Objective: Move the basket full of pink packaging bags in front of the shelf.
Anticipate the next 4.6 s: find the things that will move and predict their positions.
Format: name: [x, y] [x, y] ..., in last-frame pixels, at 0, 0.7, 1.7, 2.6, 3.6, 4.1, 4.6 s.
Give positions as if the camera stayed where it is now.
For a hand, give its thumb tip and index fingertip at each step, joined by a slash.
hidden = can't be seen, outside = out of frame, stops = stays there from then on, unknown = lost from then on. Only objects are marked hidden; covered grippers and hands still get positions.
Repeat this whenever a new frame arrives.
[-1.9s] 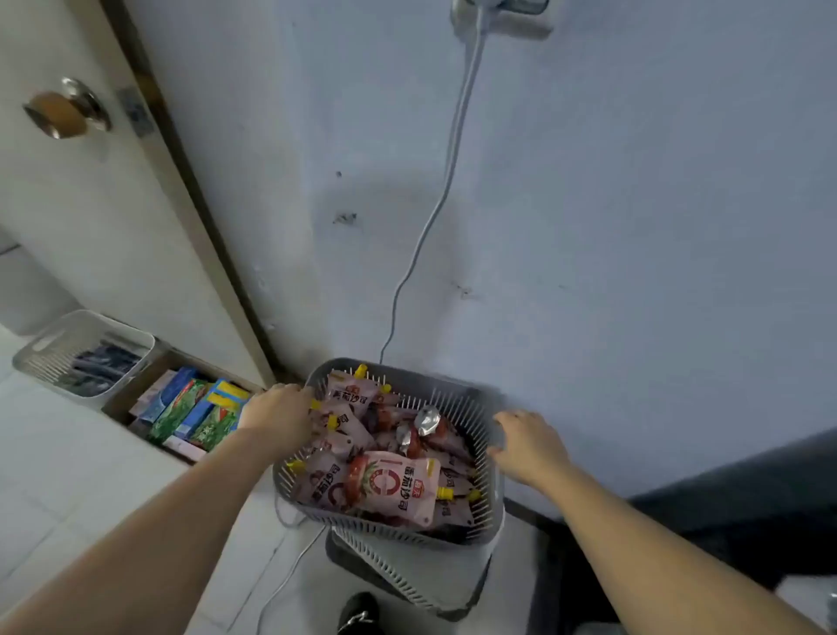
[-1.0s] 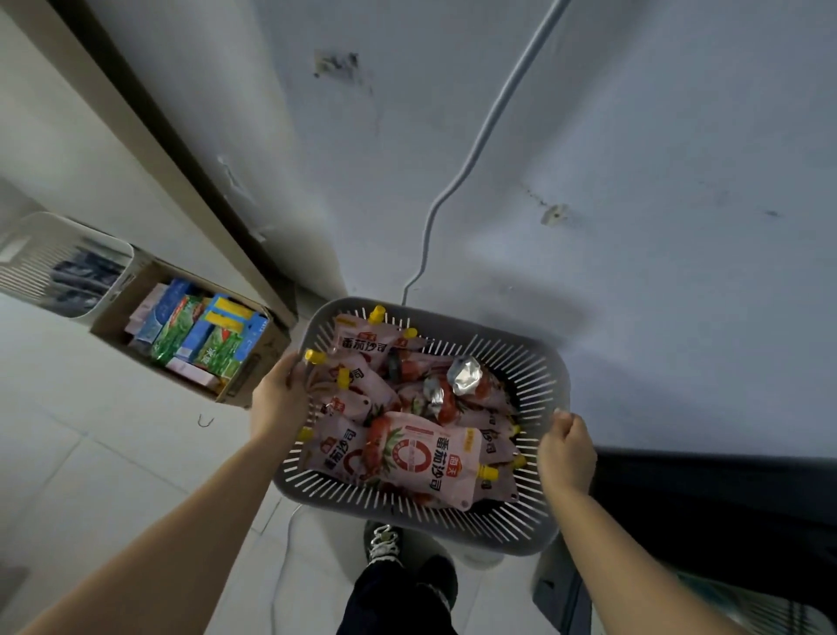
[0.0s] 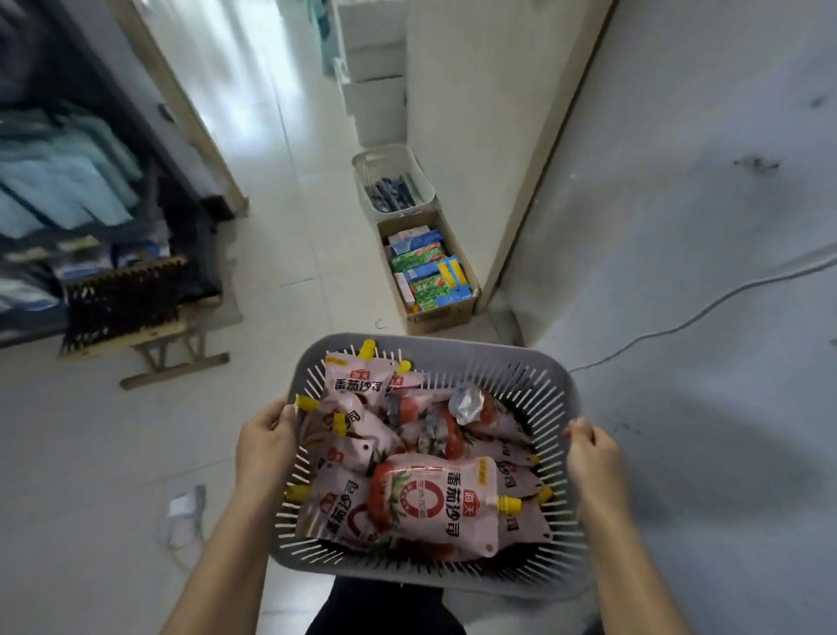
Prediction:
gray plastic basket: [429, 465] [96, 423] outside outside outside outside outside
left hand: [289, 404]/[298, 398] outside outside outside outside outside outside
right hand: [579, 415]/[558, 436] [243, 286]/[240, 318] outside outside outside outside outside

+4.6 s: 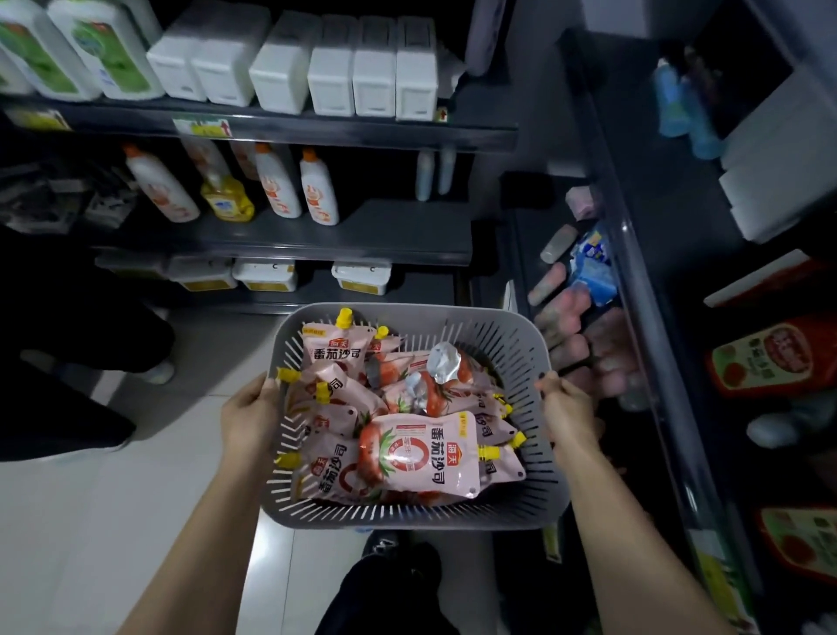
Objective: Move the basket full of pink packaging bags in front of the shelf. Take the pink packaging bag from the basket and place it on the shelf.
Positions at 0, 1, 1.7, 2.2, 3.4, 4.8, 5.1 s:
pink ketchup pouch: [421, 453] [418, 455] [417, 433] [442, 418] hidden hidden hidden
pink ketchup pouch: [343, 395] [343, 395] [372, 404] [403, 376] hidden hidden hidden
left hand: [273, 380]/[299, 388] [315, 381]/[321, 366] [337, 410]/[370, 372] [409, 357]/[415, 354] unknown
right hand: [549, 372]/[535, 381] [437, 465]/[456, 448] [431, 415]/[446, 414] [474, 412]/[490, 411] unknown

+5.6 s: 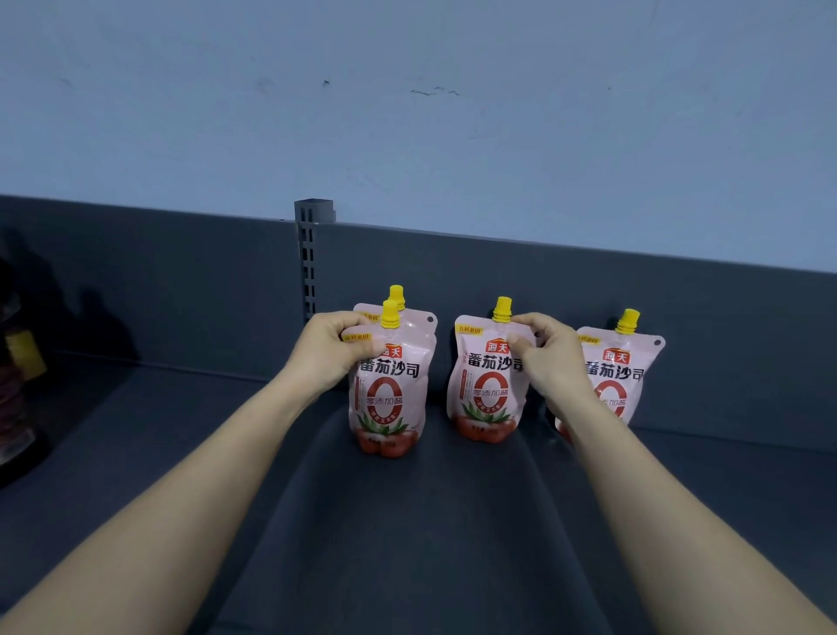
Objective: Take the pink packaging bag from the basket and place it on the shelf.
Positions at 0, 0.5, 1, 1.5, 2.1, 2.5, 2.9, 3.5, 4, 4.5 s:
pink ketchup pouch: [490, 378] [478, 384] [495, 346] stops
left hand: [381, 349]/[384, 338] [364, 344]/[363, 315] [107, 482]/[96, 417] unknown
right hand: [512, 333]/[506, 321] [475, 320]/[485, 273] [224, 476]/[220, 387] outside unknown

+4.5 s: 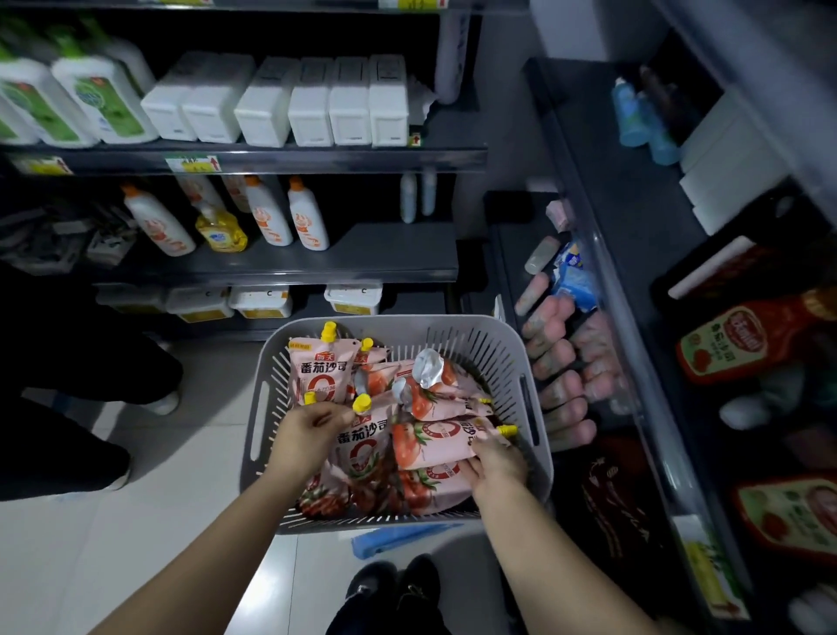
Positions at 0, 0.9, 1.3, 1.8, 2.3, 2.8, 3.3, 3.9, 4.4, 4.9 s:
pink ketchup pouch: [362, 445] [513, 526] hidden hidden hidden hidden hidden hidden hidden hidden
pink ketchup pouch: [442, 440] outside hidden hidden hidden hidden hidden hidden hidden hidden
left hand: [354, 414]/[358, 416] [542, 435]/[553, 453] unknown
right hand: [469, 447]/[472, 434] [769, 634]/outside unknown

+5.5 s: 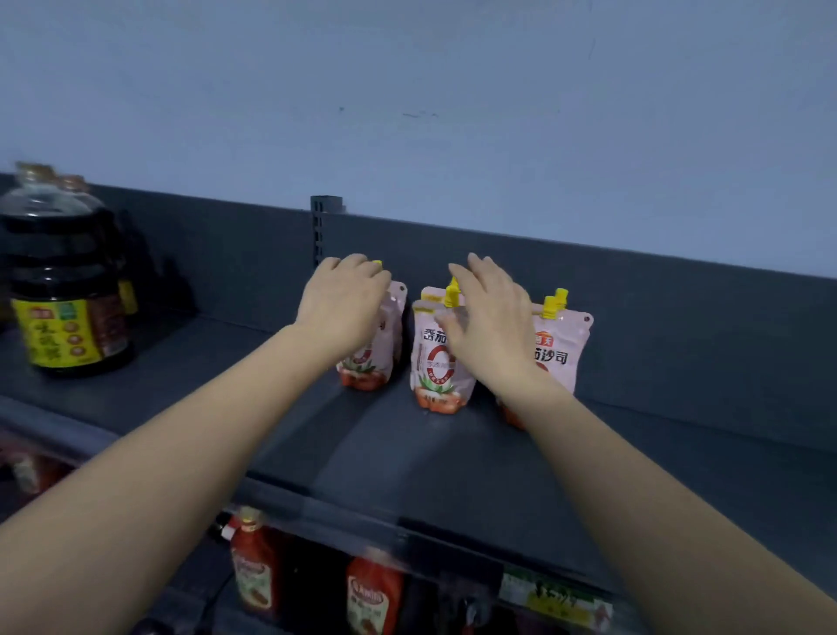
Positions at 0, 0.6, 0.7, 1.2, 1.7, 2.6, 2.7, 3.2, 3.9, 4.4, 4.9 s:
left hand: [375, 306]/[375, 291] outside outside outside outside outside outside outside outside outside [242, 574]/[226, 587]
right hand: [442, 311]/[456, 265] [19, 488]/[32, 417] outside outside outside outside outside outside outside outside [377, 585]/[367, 595]

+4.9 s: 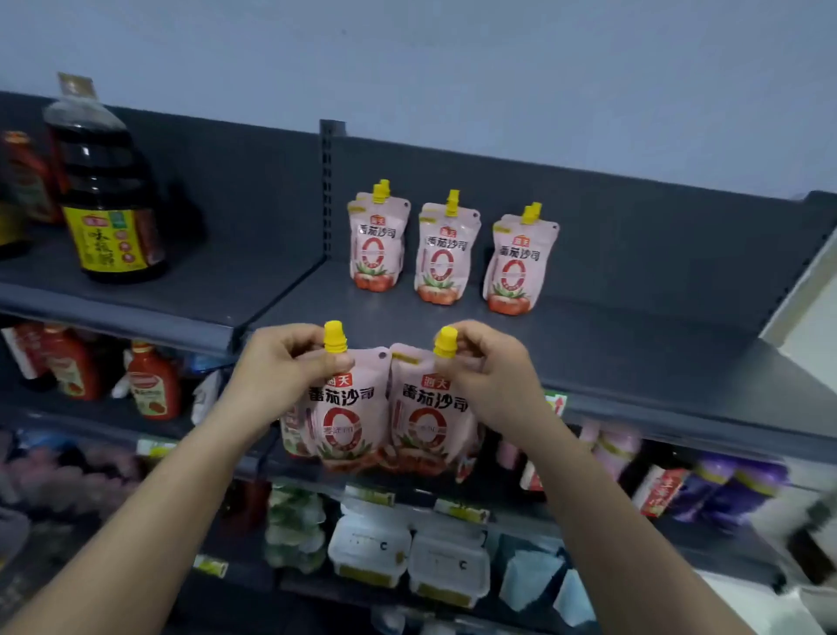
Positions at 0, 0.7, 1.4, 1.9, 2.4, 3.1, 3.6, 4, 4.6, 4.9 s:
pink ketchup pouch: [347, 410] [570, 291] [594, 278] stops
pink ketchup pouch: [430, 410] [657, 303] [666, 290] [663, 287] [662, 287] [664, 285] [681, 279] [681, 279] [681, 279] hidden
left hand: [352, 360]/[345, 365] [596, 236]/[595, 233] [621, 235]/[616, 239] [619, 237]/[617, 241] [618, 235]/[604, 239] [619, 231]/[602, 236] [611, 232]/[604, 224] [578, 260]/[571, 242] [384, 390]/[373, 366] [145, 559]/[128, 517]
right hand: [438, 360]/[437, 358] [670, 252]/[673, 232] [682, 250]/[681, 239] [678, 250]/[678, 238] [679, 248]/[682, 244] [682, 247]/[683, 241] [680, 254]/[709, 219] [649, 276]/[656, 240] [502, 389]/[489, 335] [342, 479]/[328, 423]

